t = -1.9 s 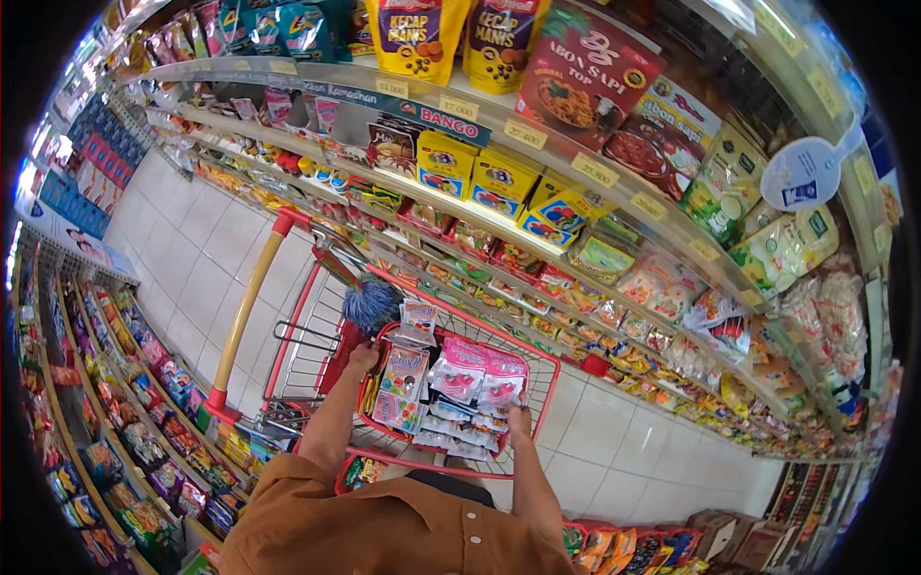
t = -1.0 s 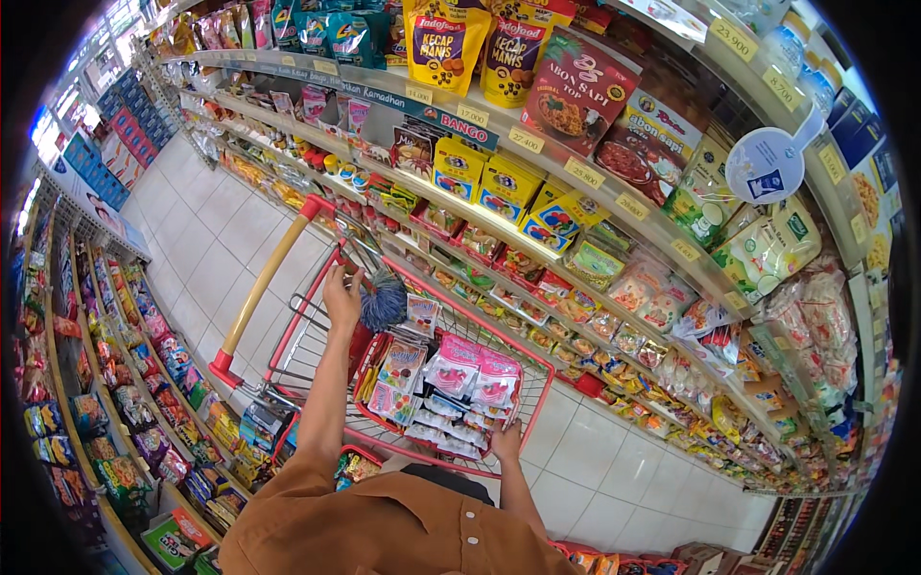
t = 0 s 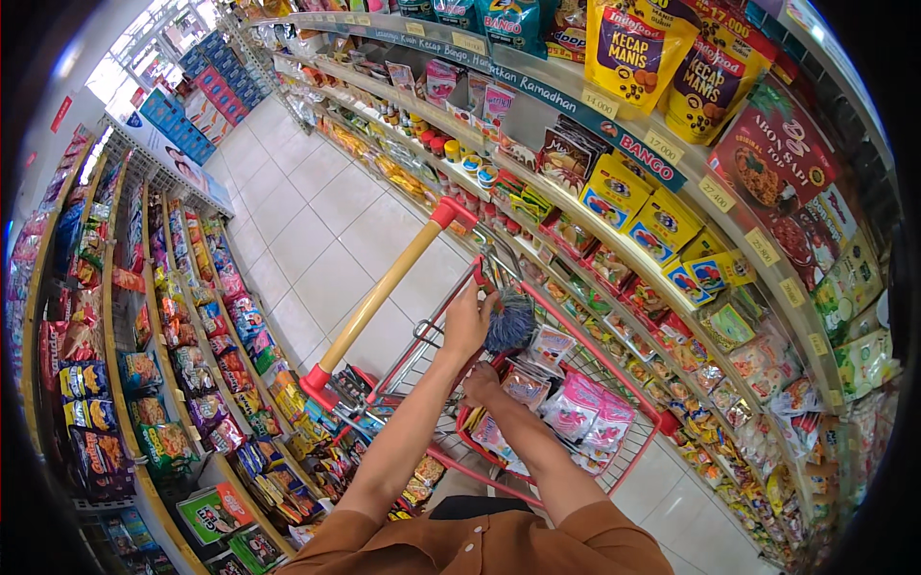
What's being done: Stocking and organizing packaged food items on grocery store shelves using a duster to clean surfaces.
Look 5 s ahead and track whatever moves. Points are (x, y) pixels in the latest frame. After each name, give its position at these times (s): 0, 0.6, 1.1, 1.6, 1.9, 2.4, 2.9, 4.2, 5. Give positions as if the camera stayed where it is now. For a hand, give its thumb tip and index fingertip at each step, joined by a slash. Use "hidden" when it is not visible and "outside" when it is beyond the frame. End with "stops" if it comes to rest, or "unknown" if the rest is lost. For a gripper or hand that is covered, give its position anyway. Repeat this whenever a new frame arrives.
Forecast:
blue feather duster: (508, 319) (396, 418) (655, 454) (759, 452) (601, 404) (587, 365) (484, 332) (419, 208) (463, 315)
red shopping cart: (511, 381) (511, 381) (511, 381) (511, 381) (510, 376) (483, 360) (428, 305) (365, 207) (364, 206)
red basket of packets: (547, 417) (542, 409) (390, 239) stops
left hand: (493, 293)/(485, 284) (114, 516)/(99, 450) (499, 438)/(494, 422) (497, 445)/(489, 433) (389, 360)/(351, 342) (370, 334)/(336, 329) (316, 265)/(294, 266) (264, 171)/(255, 178) (366, 181)/(368, 159)
right hand: (466, 404)/(473, 388) (472, 435)/(470, 434) (540, 502)/(544, 461) (626, 497)/(626, 488) (624, 490)/(630, 478) (609, 462)/(604, 454) (545, 414)/(553, 408) (440, 287)/(455, 280) (385, 382)/(386, 388)

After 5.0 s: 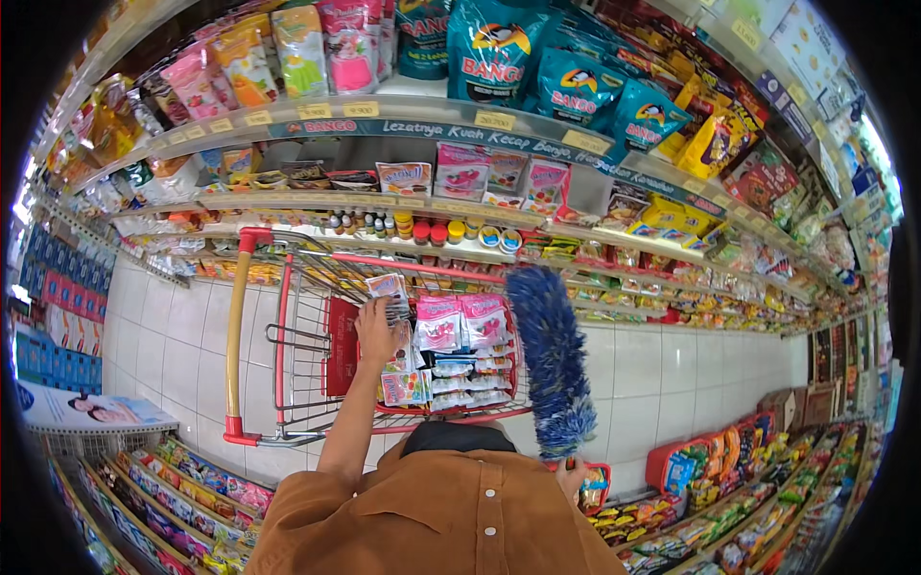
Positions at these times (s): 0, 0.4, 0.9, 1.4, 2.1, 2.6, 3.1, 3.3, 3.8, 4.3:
blue feather duster: (555, 367) (564, 392) (566, 375) (544, 366) (522, 315) (534, 325) (442, 343) (442, 325) (507, 302) (489, 327)
small Nutrijell sachet: (387, 289) (390, 293) (387, 291) (382, 291) (350, 325) (340, 329) (368, 331) (387, 314) (423, 282) (428, 315)
left hand: (399, 323)/(387, 298) (385, 302)/(383, 284) (379, 301)/(379, 289) (365, 288)/(365, 292) (323, 316)/(341, 304) (309, 330)/(338, 317) (311, 314)/(363, 291) (318, 304)/(369, 279) (389, 273)/(403, 263) (401, 276)/(433, 251)
right hand: (562, 457)/(565, 460) (551, 479)/(559, 479) (564, 461)/(569, 460) (558, 446)/(561, 451) (567, 400)/(570, 400) (569, 415)/(570, 416) (534, 412)/(536, 408) (531, 407)/(535, 404) (570, 404)/(569, 407) (581, 402)/(584, 405)

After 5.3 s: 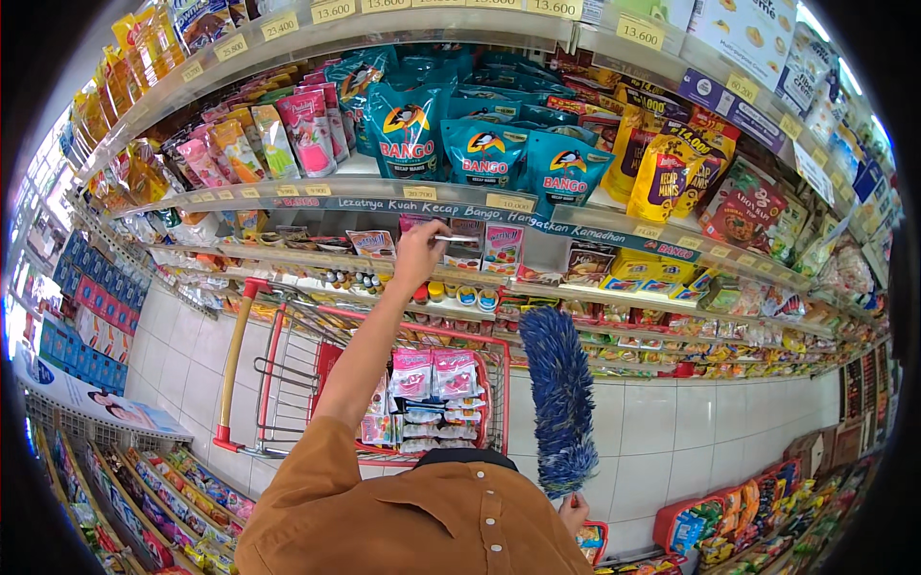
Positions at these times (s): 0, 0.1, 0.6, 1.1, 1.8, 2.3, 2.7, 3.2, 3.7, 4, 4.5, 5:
blue feather duster: (561, 405) (562, 406) (555, 411) (555, 411) (510, 395) (494, 393) (432, 371) (454, 355) (421, 368) (422, 373) (524, 385) (562, 424)
small Nutrijell sachet: (369, 342) (369, 342) (369, 342) (369, 342) (369, 342) (355, 331) (334, 323) (348, 311) (340, 327) (362, 323) (401, 315) (461, 238)
left hand: (443, 240)/(445, 229) (447, 239)/(448, 228) (459, 229)/(454, 215) (420, 249)/(413, 241) (368, 342)/(359, 326) (350, 340)/(348, 335) (324, 332)/(328, 323) (331, 325)/(328, 317) (342, 315)/(351, 306) (340, 319)/(354, 310) (392, 292)/(409, 285) (448, 243)/(456, 235)
right hand: (569, 492)/(565, 498) (568, 491)/(563, 498) (560, 498)/(557, 504) (559, 499)/(561, 503) (536, 488)/(536, 491) (518, 487)/(518, 490) (493, 456)/(495, 460) (492, 450)/(496, 459) (490, 465)/(494, 472) (500, 470)/(506, 471) (542, 499)/(543, 505) (541, 519)/(540, 524)

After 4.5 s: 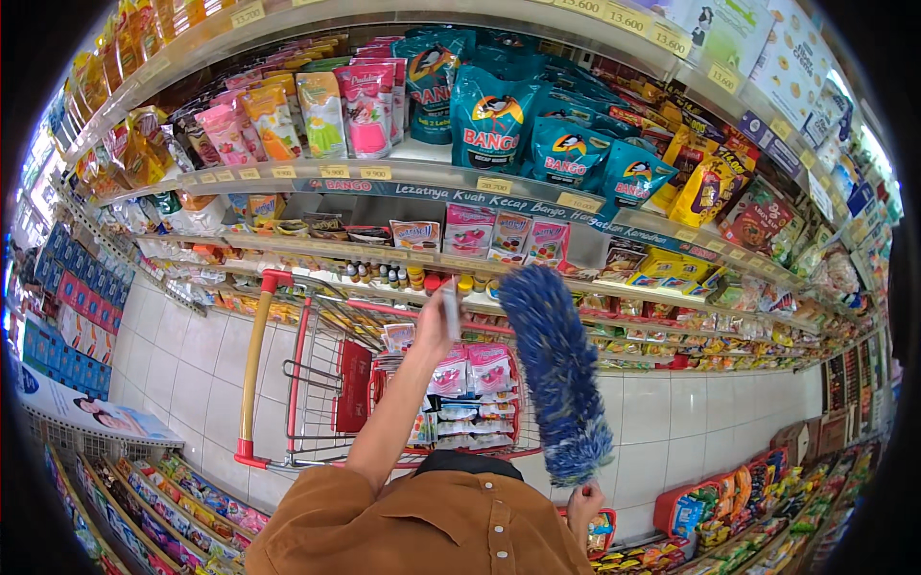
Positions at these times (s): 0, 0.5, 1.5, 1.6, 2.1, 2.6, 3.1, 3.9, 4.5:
blue feather duster: (558, 377) (586, 414) (561, 402) (552, 397) (536, 393) (453, 378) (468, 367) (472, 378) (573, 383)
small Nutrijell sachet: (450, 309) (514, 233) stops
small Nutrijell sachet: hidden hidden (404, 336) (402, 339) (399, 336) (393, 330) (385, 324) (441, 290) (478, 267)
left hand: (444, 286)/(460, 278) (501, 238)/(511, 230) (385, 332)/(384, 326) (387, 338)/(381, 329) (396, 339)/(387, 336) (379, 336)/(391, 327) (369, 330)/(389, 317) (399, 313)/(412, 305) (455, 255)/(451, 246)
right hand: (580, 485)/(582, 491) (572, 507)/(571, 511) (563, 493)/(561, 498) (562, 488)/(560, 494) (549, 486)/(545, 493) (527, 455)/(531, 457) (530, 450)/(535, 453) (553, 462)/(558, 464) (590, 481)/(588, 490)

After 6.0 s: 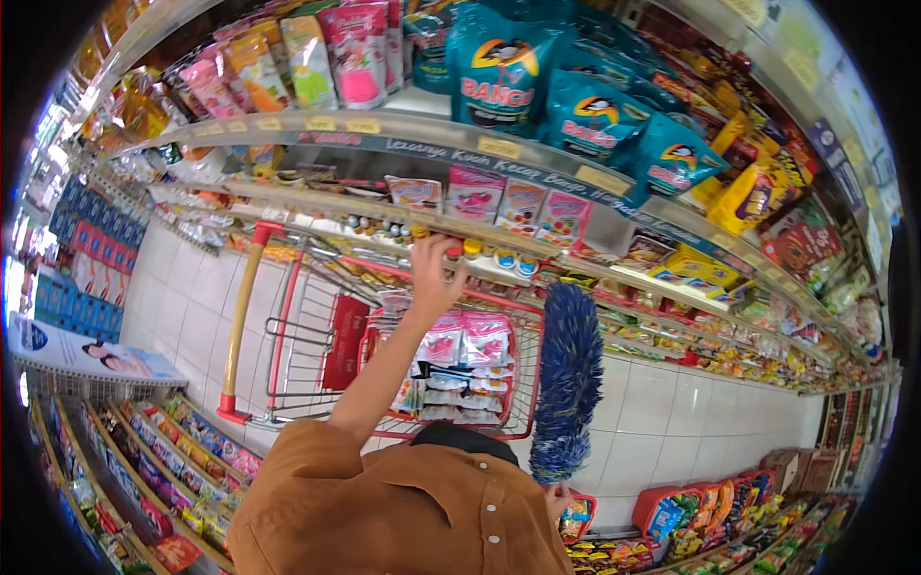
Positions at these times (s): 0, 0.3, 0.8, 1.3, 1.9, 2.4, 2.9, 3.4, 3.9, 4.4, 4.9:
blue feather duster: (568, 384) (546, 381) (525, 371) (446, 352) (470, 348) (479, 345) (515, 338) (471, 348) (515, 333) (605, 399) (594, 409)
small Nutrijell sachet: hidden (392, 309) (385, 305) (386, 300) (387, 293) (401, 291) (409, 296) (392, 312) (420, 314) (495, 227) (515, 198)
left hand: (460, 263)/(453, 244) (375, 316)/(373, 302) (375, 305)/(375, 300) (361, 288)/(382, 280) (361, 285)/(395, 273) (383, 286)/(406, 275) (395, 271)/(416, 262) (352, 275)/(406, 260) (373, 284)/(429, 274) (490, 227)/(486, 215) (495, 186)/(498, 173)
right hand: (554, 481)/(552, 485) (549, 476)/(547, 484) (535, 469)/(532, 474) (522, 445)/(525, 451) (523, 445)/(528, 452) (529, 449)/(533, 453) (541, 458)/(540, 464) (538, 451)/(543, 453) (557, 454)/(559, 457) (573, 494)/(570, 502) (565, 494)/(564, 494)

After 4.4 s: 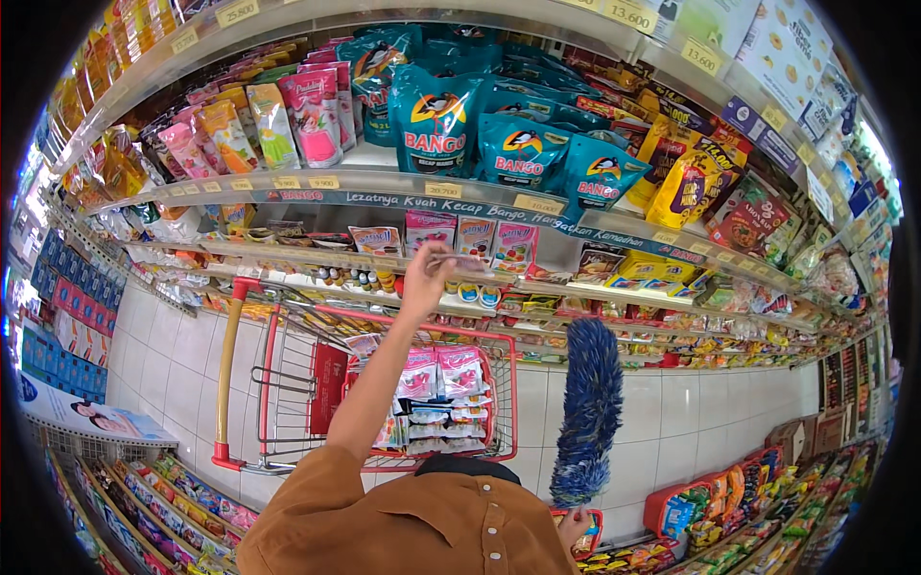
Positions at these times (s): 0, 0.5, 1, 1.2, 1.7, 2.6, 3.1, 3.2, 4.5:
blue feather duster: (590, 411) (582, 423) (571, 422) (572, 423) (564, 417) (565, 422) (522, 387) (482, 382) (464, 367)
small Nutrijell sachet: (458, 260) (475, 232) stops
small Nutrijell sachet: hidden hidden hidden hidden (364, 342) (370, 350) (361, 344) (367, 340) (389, 314)
left hand: (454, 261)/(449, 251) (455, 223)/(457, 211) (487, 274)/(470, 259) (495, 276)/(475, 253) (493, 265)/(485, 239) (362, 349)/(359, 340) (348, 349)/(348, 351) (348, 343)/(353, 346) (382, 315)/(377, 306)
right hand: (574, 507)/(573, 514) (566, 508)/(565, 509) (557, 506)/(559, 507) (559, 507)/(561, 508) (563, 503)/(559, 505) (552, 506)/(549, 511) (547, 487)/(545, 491) (532, 478)/(530, 485) (528, 467)/(528, 473)

